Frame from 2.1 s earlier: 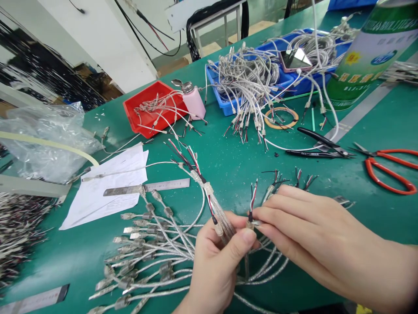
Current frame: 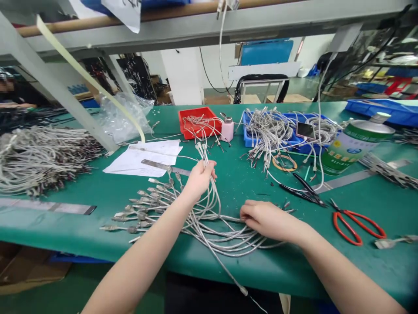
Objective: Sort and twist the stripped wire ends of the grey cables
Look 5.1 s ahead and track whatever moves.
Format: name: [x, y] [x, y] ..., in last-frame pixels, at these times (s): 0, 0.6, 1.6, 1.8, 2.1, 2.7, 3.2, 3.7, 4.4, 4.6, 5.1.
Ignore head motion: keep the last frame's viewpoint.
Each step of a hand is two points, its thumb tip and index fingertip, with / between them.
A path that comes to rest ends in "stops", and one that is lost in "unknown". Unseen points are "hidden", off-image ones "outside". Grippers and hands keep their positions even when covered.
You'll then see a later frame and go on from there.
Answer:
small metal blade: hidden hidden [263, 211] [260, 210] [256, 208] [247, 204] [247, 207] [246, 209] [244, 211] [248, 207] [246, 207]
bunch of grey cables: [206, 166] [241, 191] [218, 201] [214, 200] [214, 202] [214, 203] [212, 206] stops
left hand: [214, 162]/[215, 165] [257, 194]/[253, 197] [244, 204]/[244, 205] [236, 197]/[239, 198] [239, 201]/[240, 199] [239, 205]/[238, 204] [239, 210]/[237, 207] [240, 216]/[238, 211] [241, 215]/[241, 209] [237, 211]/[240, 209] [236, 209]/[240, 210]
right hand: [247, 216]/[245, 223] [259, 187]/[251, 188] [241, 209]/[244, 216] [244, 203]/[240, 197] [260, 198]/[245, 182] [255, 208]/[245, 205] [256, 210]/[244, 208] [255, 213]/[245, 213] [254, 211]/[246, 212] [255, 211]/[246, 205] [255, 211]/[246, 210]

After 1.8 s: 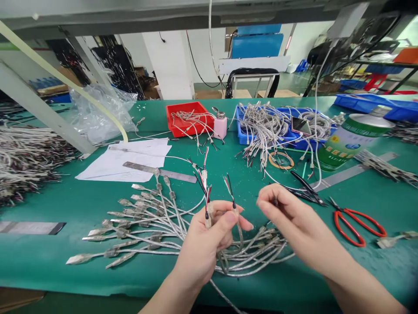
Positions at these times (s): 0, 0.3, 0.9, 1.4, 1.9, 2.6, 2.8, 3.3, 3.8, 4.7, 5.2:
small metal blade: [267, 227] [261, 224] [250, 219] [250, 223] [248, 225] [246, 228] [252, 223] [249, 223] [248, 226] hidden hidden
bunch of grey cables: [209, 216] [208, 218] [209, 220] [206, 224] [208, 229] [208, 230] [207, 227] [208, 227] stops
left hand: [236, 211]/[239, 211] [240, 217]/[241, 212] [240, 222]/[239, 219] [240, 228]/[238, 223] [242, 235]/[239, 228] [243, 233]/[242, 227] [238, 229]/[242, 227] [237, 227]/[242, 228] [239, 230]/[243, 229] [242, 226]/[243, 223] [245, 234]/[239, 227]
right hand: [247, 220]/[240, 208] [266, 212]/[246, 192] [260, 224]/[247, 220] [261, 227]/[247, 224] [261, 232]/[248, 231] [259, 229]/[249, 230] [261, 229]/[250, 222] [261, 229]/[249, 227] [260, 231]/[248, 227] [261, 226]/[255, 232] [262, 224]/[260, 234]

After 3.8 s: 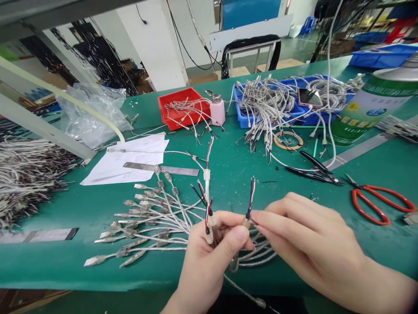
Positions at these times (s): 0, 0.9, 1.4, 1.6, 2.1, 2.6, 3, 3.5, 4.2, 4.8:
small metal blade: [255, 222] hidden hidden hidden hidden hidden [280, 208] [275, 203] [268, 209] [269, 215]
bunch of grey cables: [210, 230] [211, 225] [212, 228] [213, 227] [212, 226] [214, 225] [242, 227] [212, 212] [221, 211] [222, 210]
grey cable with stripped ends: hidden hidden hidden hidden hidden hidden hidden [259, 219] [254, 220] [249, 223]
left hand: [244, 227]/[248, 227] [247, 223]/[248, 220] [252, 231]/[244, 224] [250, 229]/[246, 225] [248, 223]/[247, 222] [238, 214]/[250, 214] [266, 226]/[276, 254] [234, 203]/[242, 203] [248, 211]/[246, 213] [246, 209]/[248, 218]
right hand: [268, 227]/[255, 224] [269, 222]/[263, 228] [271, 220]/[268, 231] [269, 218]/[270, 235] [263, 214]/[261, 229] [277, 201]/[275, 216] [260, 214]/[255, 217] [256, 210]/[251, 211] [245, 226]/[260, 225] [243, 227]/[253, 226]

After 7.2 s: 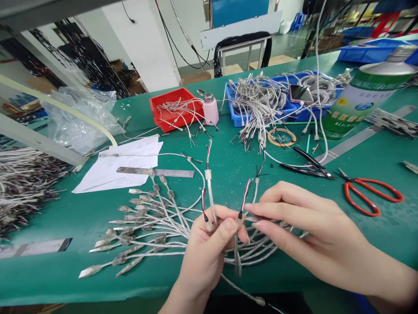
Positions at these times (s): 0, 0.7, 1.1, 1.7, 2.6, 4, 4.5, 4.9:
small metal blade: [258, 218] [254, 223] [253, 222] [253, 221] [327, 187] [268, 215] [266, 213] [265, 209]
bunch of grey cables: [211, 222] [212, 222] [212, 223] [212, 222] [225, 219] [213, 215] stops
grey cable with stripped ends: [238, 225] [240, 226] [240, 226] [237, 225] [272, 280] [306, 271] [302, 267] [303, 266]
left hand: [235, 218]/[238, 220] [235, 218]/[242, 222] [236, 219]/[240, 222] [233, 216]/[240, 220] [239, 214]/[254, 215] [238, 211]/[239, 218] stops
right hand: [264, 222]/[246, 213] [263, 226]/[249, 224] [262, 225]/[246, 219] [261, 224]/[244, 218] [289, 186]/[276, 177] [242, 223]/[254, 249] [243, 223]/[252, 248] [242, 222]/[243, 237]

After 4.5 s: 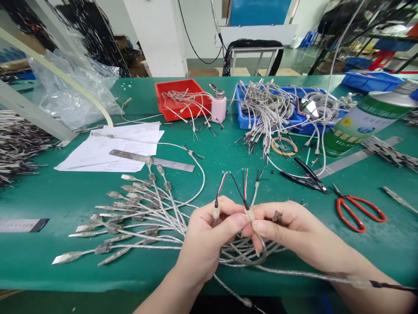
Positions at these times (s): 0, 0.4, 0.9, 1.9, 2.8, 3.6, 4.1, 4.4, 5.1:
small metal blade: [277, 217] [275, 213] [285, 192] [277, 197] [275, 215] [271, 216] [273, 217] [274, 217] [277, 219]
bunch of grey cables: [216, 214] [218, 214] [232, 210] [238, 213] [241, 212] [241, 212] hidden hidden hidden
grey cable with stripped ends: [204, 178] [204, 178] [204, 178] [204, 178] [204, 178] [204, 178] [204, 178] [205, 172] [237, 217]
grey cable with stripped ends: [313, 276] [315, 274] [314, 277] [314, 270] [312, 274] [299, 274] [301, 266] [301, 263] hidden
left hand: [247, 214]/[244, 220] [246, 212]/[245, 221] [234, 210]/[235, 200] [240, 214]/[245, 215] [244, 217]/[239, 210] [243, 217]/[241, 214] [211, 167]/[205, 164] [211, 161]/[207, 147] [237, 229]/[237, 229]
right hand: [252, 225]/[258, 251] [251, 224]/[249, 239] [261, 186]/[265, 198] [254, 197]/[248, 200] [247, 214]/[245, 226] [248, 213]/[247, 229] unknown

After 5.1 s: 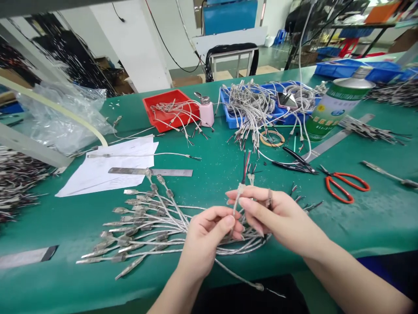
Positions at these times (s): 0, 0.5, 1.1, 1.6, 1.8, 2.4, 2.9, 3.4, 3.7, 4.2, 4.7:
small metal blade: [270, 201] [261, 207] [264, 221] hidden hidden hidden hidden hidden hidden hidden hidden
grey cable with stripped ends: [236, 205] [227, 209] [226, 212] [228, 210] [230, 211] [236, 211] [241, 213] [242, 213] [240, 214] [244, 216] [244, 213]
left hand: [238, 216]/[238, 217] [220, 206]/[223, 203] [230, 211]/[232, 213] [231, 211]/[241, 210] [232, 213]/[241, 219] [236, 221]/[243, 213] [249, 225]/[238, 217] [249, 228]/[244, 232] [251, 226]/[238, 233] [253, 230]/[244, 232] [252, 229]/[241, 237]
right hand: [240, 199]/[228, 199] [230, 205]/[234, 215] [228, 222]/[239, 231] [248, 215]/[234, 210] [254, 216]/[236, 212] [251, 217]/[248, 214] [249, 211]/[242, 210] [253, 210]/[245, 210] [248, 217]/[241, 219] [252, 222]/[242, 220] [249, 215]/[245, 217]

